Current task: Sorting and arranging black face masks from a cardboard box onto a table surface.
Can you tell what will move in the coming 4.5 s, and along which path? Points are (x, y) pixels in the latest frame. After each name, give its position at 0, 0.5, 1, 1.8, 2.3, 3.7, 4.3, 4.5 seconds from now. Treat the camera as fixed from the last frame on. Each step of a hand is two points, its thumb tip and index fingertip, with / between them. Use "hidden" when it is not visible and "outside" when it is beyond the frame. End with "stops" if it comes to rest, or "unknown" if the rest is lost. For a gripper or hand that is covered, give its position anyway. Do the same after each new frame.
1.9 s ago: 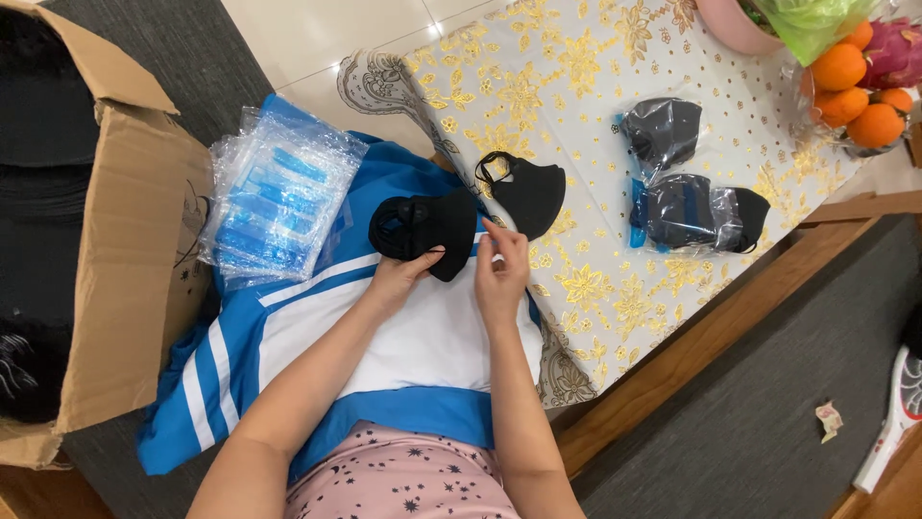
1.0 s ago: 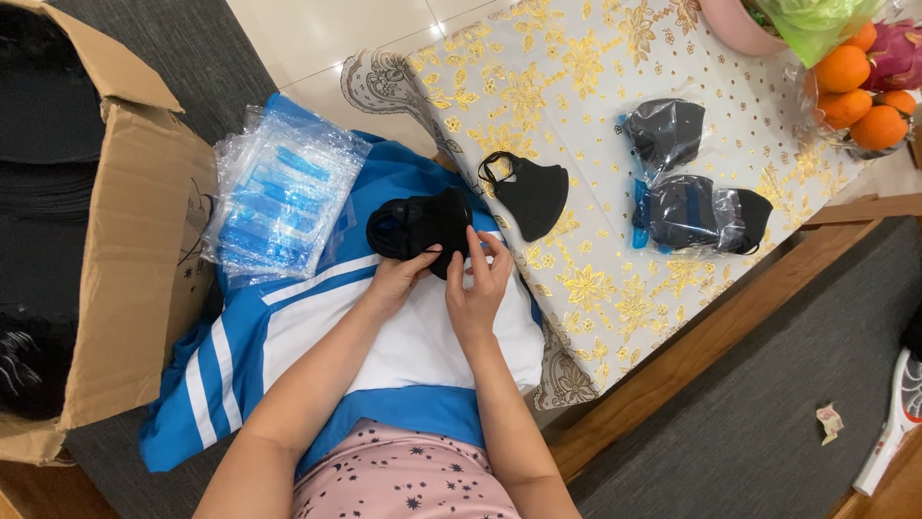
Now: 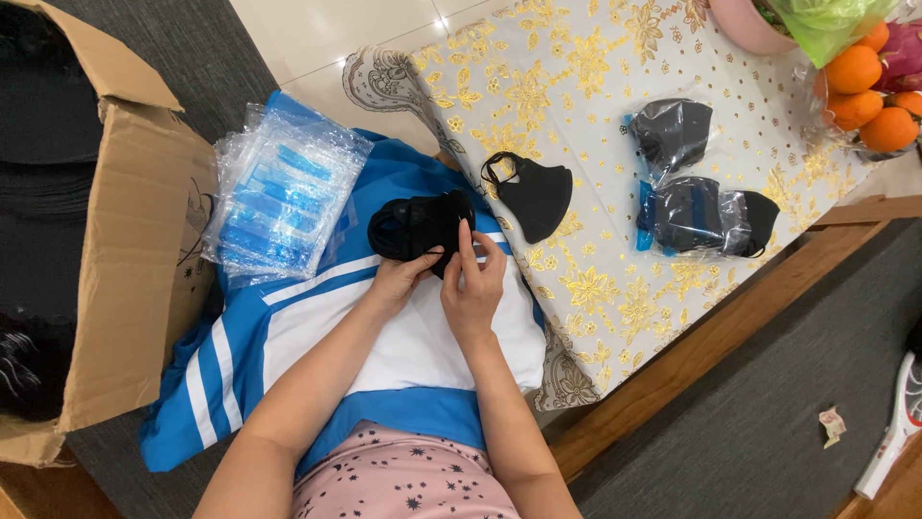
black face mask: hidden (432, 227) (535, 189) (532, 192) (534, 193) (534, 193) hidden hidden
black face mask: hidden hidden hidden hidden hidden (435, 223) (534, 189) (535, 190)
right hand: (462, 253)/(464, 220) (467, 247)/(462, 238) (549, 217)/(553, 212) (546, 220)/(562, 209) (497, 235)/(494, 225) (468, 247)/(463, 237) (546, 220)/(552, 213) (548, 220)/(555, 214)

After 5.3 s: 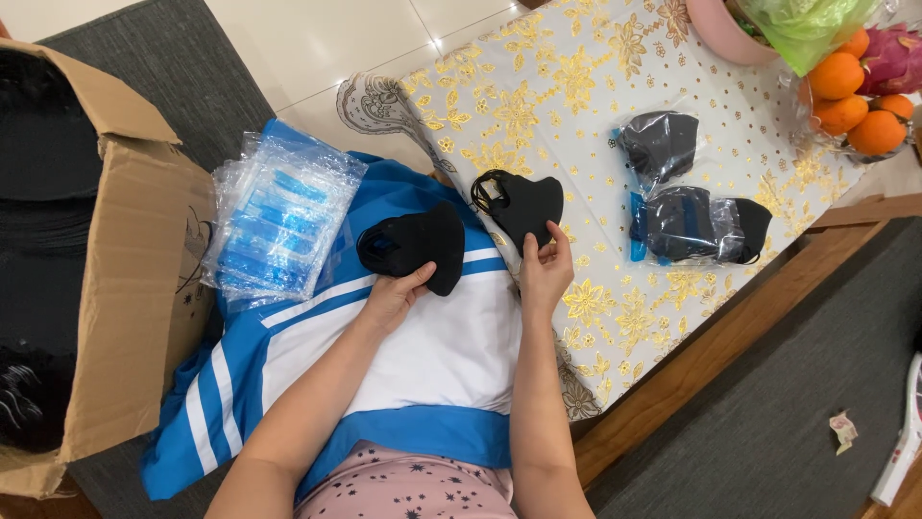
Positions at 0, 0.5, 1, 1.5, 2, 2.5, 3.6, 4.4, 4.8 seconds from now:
black face mask: hidden hidden hidden hidden (479, 234) (527, 207) stops
right hand: (532, 238)/(548, 225) (473, 254)/(470, 233) (449, 260)/(466, 221) (438, 275)/(439, 258) (510, 246)/(508, 241) (541, 235)/(552, 225) (517, 247)/(515, 237) (452, 258)/(466, 222) (438, 273)/(434, 254)

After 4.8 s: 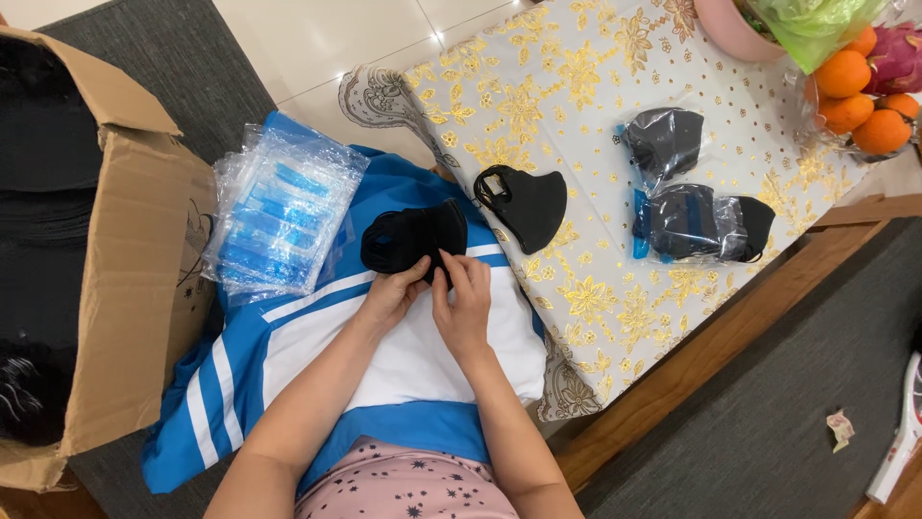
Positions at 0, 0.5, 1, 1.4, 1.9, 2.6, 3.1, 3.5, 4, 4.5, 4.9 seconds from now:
black face mask: hidden (432, 237) (533, 196) (531, 203) (528, 205) (531, 207) (531, 207) (531, 207) (531, 207) hidden hidden
black face mask: hidden hidden hidden hidden hidden hidden hidden (429, 241) (434, 238) (531, 201) (530, 203)
right hand: (441, 269)/(437, 249) (457, 263)/(455, 253) (546, 227)/(549, 226) (548, 233)/(553, 227) (545, 232)/(561, 225) (487, 251)/(483, 242) (467, 254)/(471, 225) (448, 264)/(450, 246) (463, 262)/(457, 252) (542, 228)/(554, 219) (544, 227)/(561, 216)

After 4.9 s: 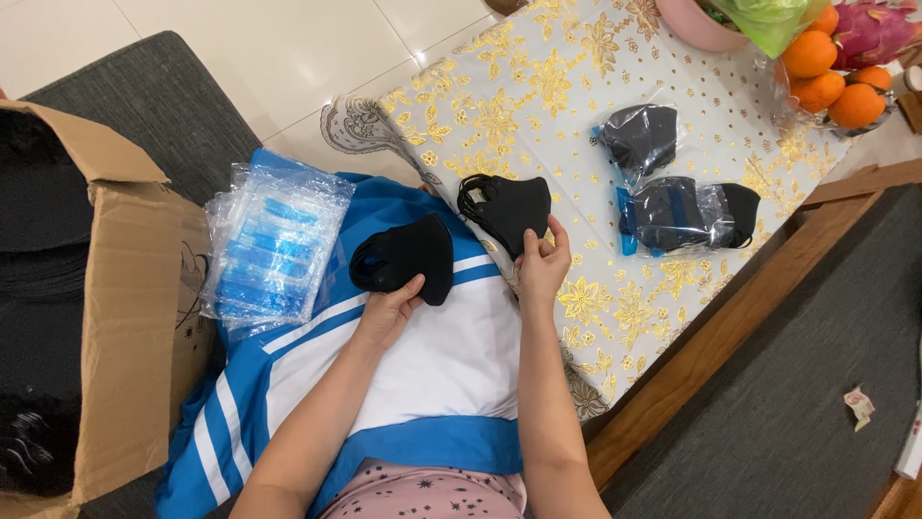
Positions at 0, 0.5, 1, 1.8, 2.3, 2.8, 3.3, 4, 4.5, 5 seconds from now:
black face mask: hidden hidden hidden (419, 252) (485, 227) (512, 208) stops
right hand: (530, 233)/(546, 220) (517, 239)/(538, 224) (434, 277)/(447, 237) (428, 289)/(427, 273) (505, 247)/(510, 246) (528, 234)/(540, 226) (531, 235)/(550, 224) (490, 258)/(489, 244) (459, 252)/(455, 229) (446, 250)/(442, 231)

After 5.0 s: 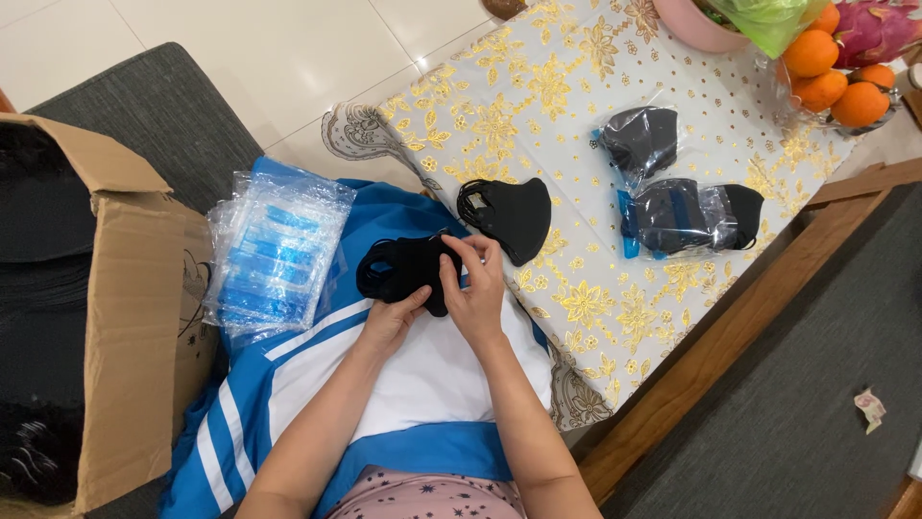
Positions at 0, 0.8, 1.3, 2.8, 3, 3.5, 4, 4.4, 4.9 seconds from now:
stack of black face masks: (409, 270) (401, 265) (405, 265) (413, 300) (415, 308) (413, 298) (405, 289) (393, 283) (396, 284)
black face mask: hidden (416, 257) (517, 210) (514, 218) (514, 218) (514, 218) (514, 218) hidden hidden
black face mask: hidden hidden hidden hidden hidden hidden (429, 275) (518, 207) (517, 215)
left hand: (435, 285)/(421, 261) (429, 280)/(418, 261) (427, 280)/(418, 257) (438, 317)/(428, 299) (441, 325)/(429, 308) (444, 307)/(427, 297) (438, 300)/(420, 286) (424, 300)/(405, 287) (425, 302)/(407, 288)
right hand: (447, 255)/(443, 236) (460, 276)/(453, 267) (530, 239)/(535, 229) (457, 298)/(473, 253) (458, 291)/(471, 246) (458, 292)/(462, 276) (471, 282)/(472, 271) (530, 233)/(531, 229) (530, 238)/(545, 223)

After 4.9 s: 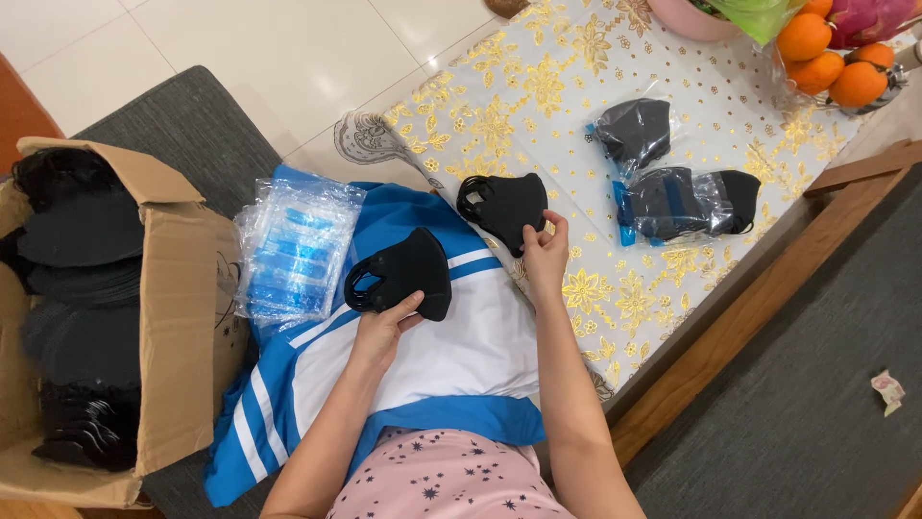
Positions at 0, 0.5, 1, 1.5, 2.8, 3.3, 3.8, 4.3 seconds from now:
left hand: (429, 290)/(413, 279) (434, 289)/(421, 278) (446, 301)/(435, 289) (441, 302)/(432, 290) (426, 292)/(409, 277) (430, 295)/(411, 278) (430, 297)/(417, 279) (429, 297)/(421, 281)
right hand: (528, 229)/(542, 215) (513, 237)/(515, 228) (455, 285)/(473, 238) (454, 274)/(449, 251) (531, 218)/(532, 216) (532, 222)/(537, 213) (530, 223)/(548, 209) (503, 236)/(503, 230)

